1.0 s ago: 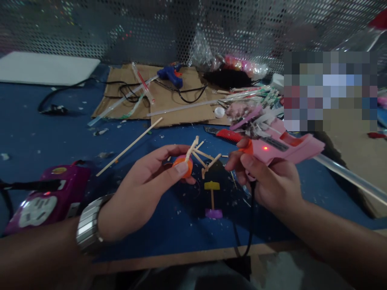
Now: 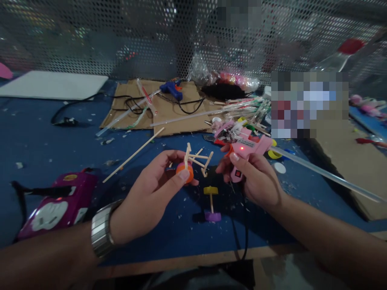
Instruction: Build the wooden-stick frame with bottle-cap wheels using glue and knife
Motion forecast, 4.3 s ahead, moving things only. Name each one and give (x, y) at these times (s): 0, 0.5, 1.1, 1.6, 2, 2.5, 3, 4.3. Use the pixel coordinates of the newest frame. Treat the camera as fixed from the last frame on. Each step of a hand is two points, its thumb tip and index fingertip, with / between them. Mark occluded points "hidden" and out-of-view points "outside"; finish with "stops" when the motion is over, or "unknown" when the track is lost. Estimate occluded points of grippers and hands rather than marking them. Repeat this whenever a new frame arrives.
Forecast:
pink hot glue gun: (247, 151) (250, 149) (246, 150) (242, 152) (238, 155) (239, 167) (252, 185) (257, 185)
wooden stick frame with orange cap wheel: (193, 164) (199, 170) (201, 177) (201, 176) (202, 180) (204, 186) (196, 177) (199, 178)
smartphone: (310, 106) (310, 106) (310, 106) (310, 106) (310, 106) (310, 106) (310, 106) (300, 110)
left hand: (190, 166)/(188, 160) (197, 175)/(193, 159) (192, 180)/(199, 153) (192, 182)/(197, 156) (194, 186)/(202, 160) (196, 194)/(206, 167) (189, 183)/(193, 155) (189, 184)/(193, 158)
right hand: (229, 151)/(221, 153) (229, 151)/(218, 153) (230, 147)/(214, 155) (228, 148)/(213, 158) (222, 145)/(212, 155) (226, 167)/(229, 167) (239, 183)/(238, 169) (307, 103)/(307, 102)

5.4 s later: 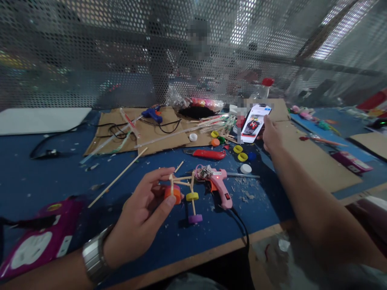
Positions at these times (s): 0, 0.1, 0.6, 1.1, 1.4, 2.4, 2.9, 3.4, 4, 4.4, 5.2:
wooden stick frame with orange cap wheel: (179, 187) (179, 187) (179, 187) (178, 184) (177, 184) (179, 186) (180, 186) (178, 183) (176, 180) (169, 175) (153, 175)
left hand: (171, 194)/(172, 172) (172, 193)/(173, 172) (171, 193)/(172, 172) (172, 190)/(172, 168) (172, 189)/(172, 168) (176, 189)/(177, 169) (175, 189)/(176, 170) (173, 186)/(174, 166) (172, 185)/(165, 160) (164, 178)/(157, 158) (160, 177)/(154, 166)
right hand: (261, 116)/(255, 122) (263, 116)/(255, 123) (256, 118)/(257, 119) (251, 113)/(235, 116) (205, 152)/(201, 150) (196, 177)/(190, 168) (193, 180)/(189, 173) (192, 181)/(191, 176) (194, 204)/(194, 191) (212, 160)/(209, 164) (196, 165)/(196, 168)

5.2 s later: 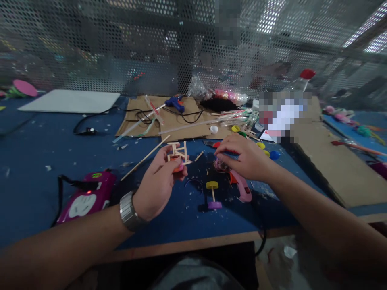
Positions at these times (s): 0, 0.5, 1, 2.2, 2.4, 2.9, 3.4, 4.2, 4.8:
wooden stick frame with orange cap wheel: (178, 157) (184, 157) (191, 169) (191, 172) (188, 172) (189, 171) (191, 165) (194, 158) (194, 158)
short wooden stick: (199, 156) (200, 154) (196, 149) (241, 137) (237, 137) (238, 134) (238, 136) (238, 139) (219, 227)
left hand: (185, 160)/(178, 150) (186, 161)/(182, 146) (192, 174)/(193, 151) (189, 177)/(191, 154) (189, 178)/(193, 156) (189, 177)/(195, 157) (184, 186)/(193, 152) (166, 184)/(169, 169) (210, 230)/(214, 236)
right hand: (218, 154)/(217, 157) (202, 157)/(197, 158) (201, 153)/(200, 151) (241, 139)/(236, 136) (239, 141)/(232, 139) (241, 140)/(234, 137) (240, 139)/(233, 136) (239, 140)/(236, 140) (228, 230)/(221, 228)

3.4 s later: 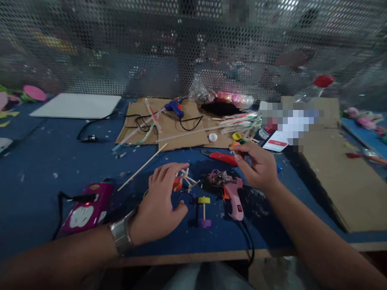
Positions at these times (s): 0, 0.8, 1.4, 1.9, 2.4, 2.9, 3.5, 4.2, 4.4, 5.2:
short wooden stick: (235, 154) (234, 161) (203, 258) (196, 237) (184, 195) (173, 176) (176, 183) (165, 185) (161, 178) (172, 177)
red utility knife: (223, 158) (223, 158) (223, 158) (223, 158) (220, 156) (230, 162) (204, 194) (209, 190) (214, 182) (213, 183)
left hand: (177, 200)/(188, 167) (156, 205)/(160, 189) (196, 252)/(201, 255) (184, 242)/(202, 234) (187, 193)/(192, 206) (181, 172)/(183, 182) (187, 184)/(190, 186) (186, 183)/(183, 189) (178, 172)/(180, 184) (178, 173)/(187, 177)
right hand: (237, 155)/(230, 151) (234, 158)/(231, 158) (210, 259)/(203, 258) (264, 193)/(252, 192) (222, 162)/(219, 155) (235, 167)/(220, 155) (209, 204)/(198, 181) (211, 194)/(205, 176) (216, 190)/(211, 171) (217, 190)/(210, 173)

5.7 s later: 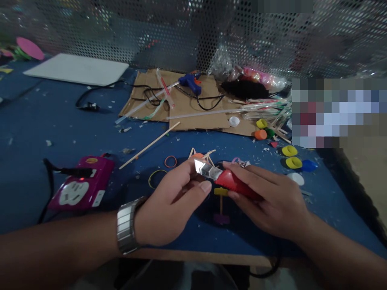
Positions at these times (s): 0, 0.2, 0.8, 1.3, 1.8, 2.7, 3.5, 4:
red utility knife: (230, 180) (227, 182) (231, 179) (233, 176) (235, 171) (230, 179) (228, 180) (228, 182)
left hand: (211, 179)/(207, 192) (212, 173)/(207, 192) (208, 170)/(207, 188) (204, 169)/(209, 183) (200, 162)/(205, 174) (200, 170)/(199, 181) (207, 174)/(203, 191) (209, 171)/(205, 194)
right hand: (231, 190)/(225, 166) (231, 190)/(224, 166) (232, 186)/(226, 164) (234, 185)/(227, 162) (237, 182)/(231, 159) (233, 187)/(226, 165) (234, 188)/(226, 167) (233, 189)/(226, 168)

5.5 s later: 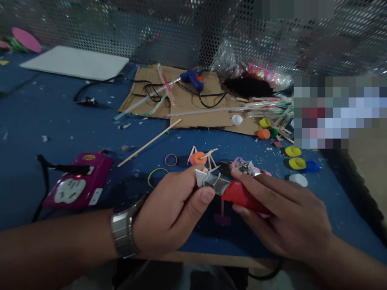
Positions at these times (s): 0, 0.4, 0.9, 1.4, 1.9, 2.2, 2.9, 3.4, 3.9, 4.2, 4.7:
red utility knife: (236, 193) (237, 195) (235, 190) (234, 189) (233, 189) (233, 189) (235, 184) (237, 187) (237, 190) stops
left hand: (213, 185)/(210, 203) (218, 195)/(208, 209) (219, 189)/(207, 199) (217, 185)/(200, 207) (218, 185)/(200, 206) (218, 184)/(200, 206) (218, 179)/(201, 199) (222, 180)/(208, 196) (216, 187)/(207, 203) (216, 191)/(203, 208) (216, 188)/(204, 207)
right hand: (238, 199)/(228, 173) (239, 202)/(231, 173) (238, 196)/(230, 170) (236, 196)/(230, 170) (237, 196)/(229, 171) (237, 196)/(230, 172) (238, 190)/(232, 167) (241, 195)/(232, 169) (241, 197)/(231, 172) stops

